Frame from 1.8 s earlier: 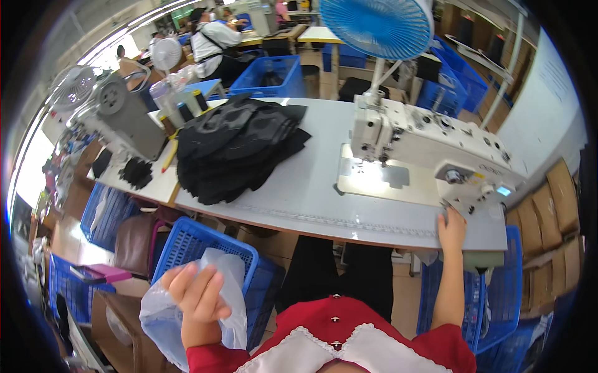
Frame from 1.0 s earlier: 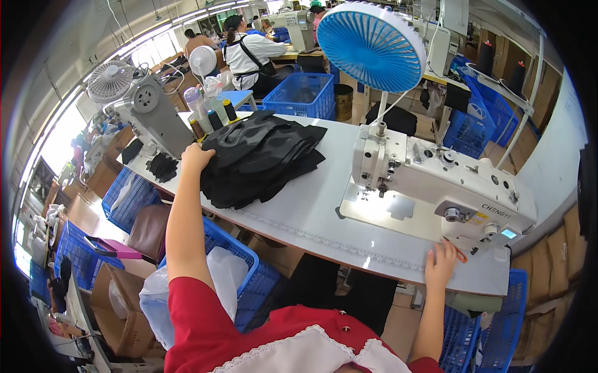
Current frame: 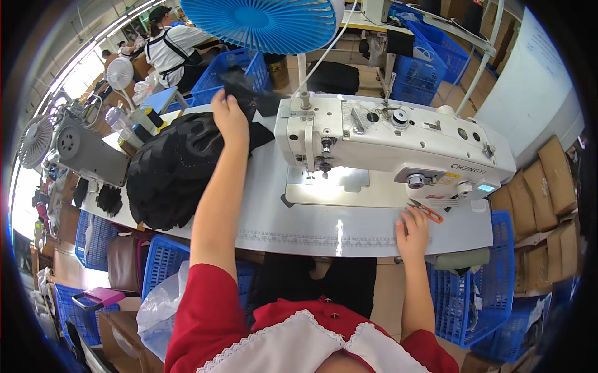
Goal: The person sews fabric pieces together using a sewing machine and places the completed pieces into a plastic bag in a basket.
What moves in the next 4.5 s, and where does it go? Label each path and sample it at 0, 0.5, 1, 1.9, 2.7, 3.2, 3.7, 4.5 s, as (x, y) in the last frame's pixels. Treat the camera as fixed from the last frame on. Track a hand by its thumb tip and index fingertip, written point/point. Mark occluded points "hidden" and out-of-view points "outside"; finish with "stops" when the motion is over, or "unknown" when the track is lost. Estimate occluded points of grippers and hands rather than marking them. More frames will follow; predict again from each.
black U-shaped fabric piece: (249, 96) (271, 125) (276, 135) (299, 175) (304, 176) stops
left hand: (230, 96)/(223, 91) (270, 128)/(269, 124) (302, 141)/(303, 136) (299, 175)/(300, 164) (302, 179)/(300, 168) (300, 180)/(300, 170) stops
right hand: (400, 223)/(404, 215) (402, 225)/(406, 217) (345, 182)/(343, 170) (333, 191)/(331, 189) (333, 195)/(329, 189) (326, 194)/(324, 188) (323, 200)/(324, 191) (323, 201)/(325, 191)

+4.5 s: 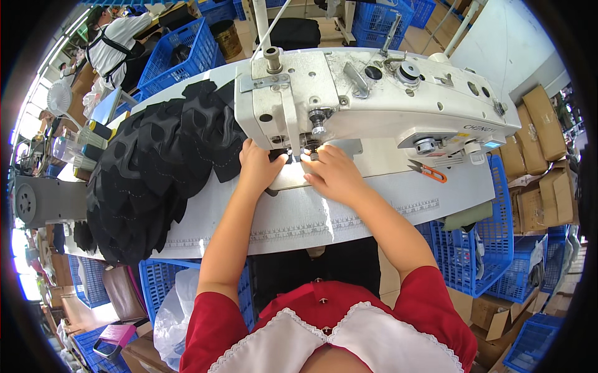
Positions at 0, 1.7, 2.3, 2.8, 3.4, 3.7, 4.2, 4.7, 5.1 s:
black U-shaped fabric piece: (285, 155) (287, 151) (285, 150) (240, 92) (291, 32) (303, 27) (274, 156) (284, 165) (293, 161)
left hand: (282, 159)/(278, 147) (279, 149)/(275, 139) (279, 146)/(275, 136) (264, 119)/(263, 111) (232, 27)/(235, 19) (258, 70)/(260, 62) (240, 169)/(253, 141) (268, 187)/(272, 176) (278, 187)/(285, 170)
right hand: (310, 178)/(310, 166) (306, 174)/(309, 156) (306, 173)/(311, 159) (307, 171)/(311, 154) (325, 107)/(325, 93) (315, 103)/(314, 89) (339, 141)/(332, 128) (323, 167)/(316, 158) (313, 179)/(311, 174)

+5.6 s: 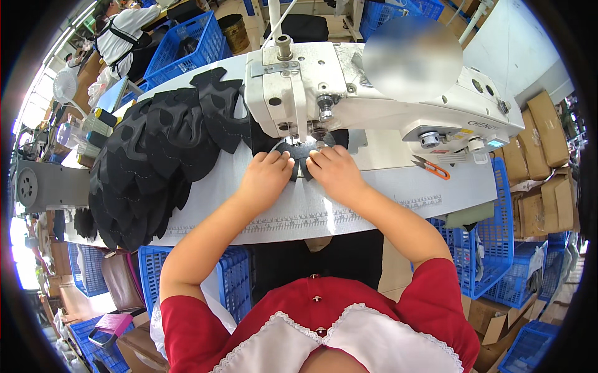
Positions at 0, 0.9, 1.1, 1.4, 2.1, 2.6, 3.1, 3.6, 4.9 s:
black U-shaped fabric piece: (298, 151) (297, 151) (298, 150) (298, 151) (299, 151) (296, 150) (296, 147) (292, 143) (234, 107)
left hand: (282, 177)/(290, 161) (284, 169)/(288, 158) (285, 168)/(289, 158) (286, 169)/(289, 158) (286, 166)/(290, 156) (285, 162)/(289, 156) (284, 161)/(286, 154) (280, 157)/(280, 153) (278, 149)/(278, 146)
right hand: (318, 172)/(311, 162) (318, 162)/(314, 158) (318, 162)/(314, 158) (319, 162)/(313, 157) (319, 161)/(310, 154) (320, 161)/(309, 154) (320, 159)/(313, 155) (321, 158)/(315, 156) (319, 155)/(311, 148)

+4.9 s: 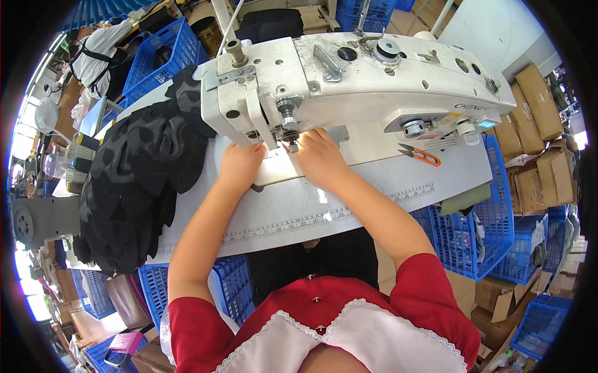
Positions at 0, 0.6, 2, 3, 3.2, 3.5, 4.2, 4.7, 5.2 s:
black U-shaped fabric piece: (207, 117) (209, 95) (199, 350) hidden hidden hidden hidden hidden hidden
black U-shaped fabric piece: (190, 95) (190, 95) (190, 95) (198, 98) (196, 92) (203, 96) (275, 152) stops
left hand: (258, 154)/(258, 150) (255, 155)/(253, 149) (226, 343)/(226, 341) (207, 120)/(180, 114) (204, 112)/(184, 105) (233, 98)/(219, 94) (260, 154)/(251, 136) (264, 154)/(255, 148) (264, 151)/(256, 140)
right hand: (300, 154)/(291, 148) (301, 155)/(303, 152) (312, 141)/(302, 131) (299, 153)/(303, 151) (300, 152)/(304, 148) (306, 142)/(300, 127) (302, 158)/(299, 152) (301, 162)/(296, 152) (299, 163)/(297, 153)

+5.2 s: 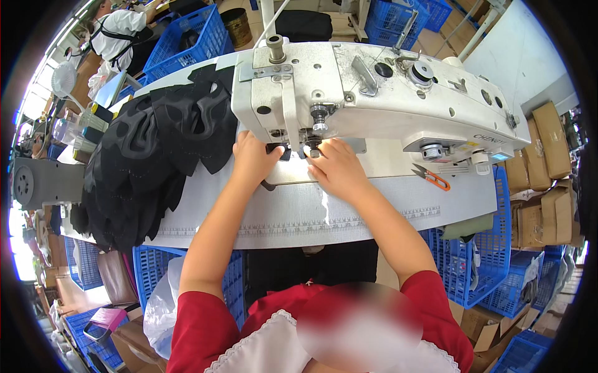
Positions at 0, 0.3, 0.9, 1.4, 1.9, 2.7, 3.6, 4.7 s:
black U-shaped fabric piece: (290, 151) (289, 152) (290, 151) (283, 145) hidden hidden (283, 34) (287, 157)
left hand: (279, 151)/(273, 138) (281, 153)/(276, 142) (281, 152)/(275, 136) (277, 144)/(275, 130) (274, 139)/(272, 130) (271, 129)/(272, 119) (243, 16)/(247, 17) (263, 183)/(282, 173)
right hand: (313, 168)/(313, 158) (311, 171)/(312, 161) (309, 174)/(310, 160) (305, 170)/(303, 152) (306, 171)/(307, 152) (304, 171)/(306, 152) (331, 105)/(328, 94) (338, 167)/(318, 157)

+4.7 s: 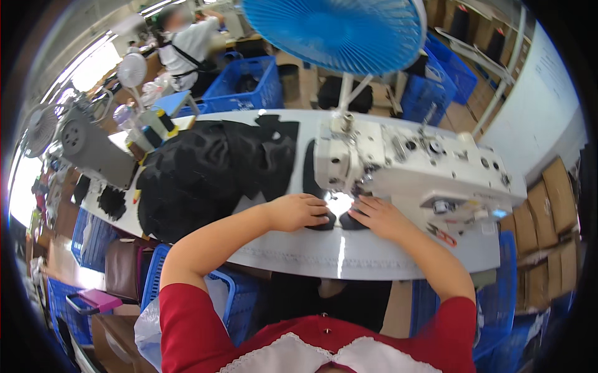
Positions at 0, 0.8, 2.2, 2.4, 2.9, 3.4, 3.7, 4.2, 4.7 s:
black U-shaped fabric piece: (327, 207) (333, 202) (335, 206) (335, 205) (334, 205) (334, 206) (333, 205) (332, 201) (356, 104)
left hand: (306, 222)/(323, 217) (318, 223)/(326, 214) (321, 218)/(326, 210) (322, 218)/(327, 210) (321, 217)/(327, 210) (321, 218)/(326, 210) (322, 215)/(327, 210) (321, 211)/(325, 204) (319, 203)/(321, 199)
right hand: (367, 221)/(353, 210) (345, 226)/(340, 215) (348, 221)/(340, 209) (347, 219)/(342, 211) (347, 221)/(341, 209) (348, 220)/(340, 207) (348, 219)/(341, 209) (348, 216)/(341, 205) (348, 213)/(339, 202)

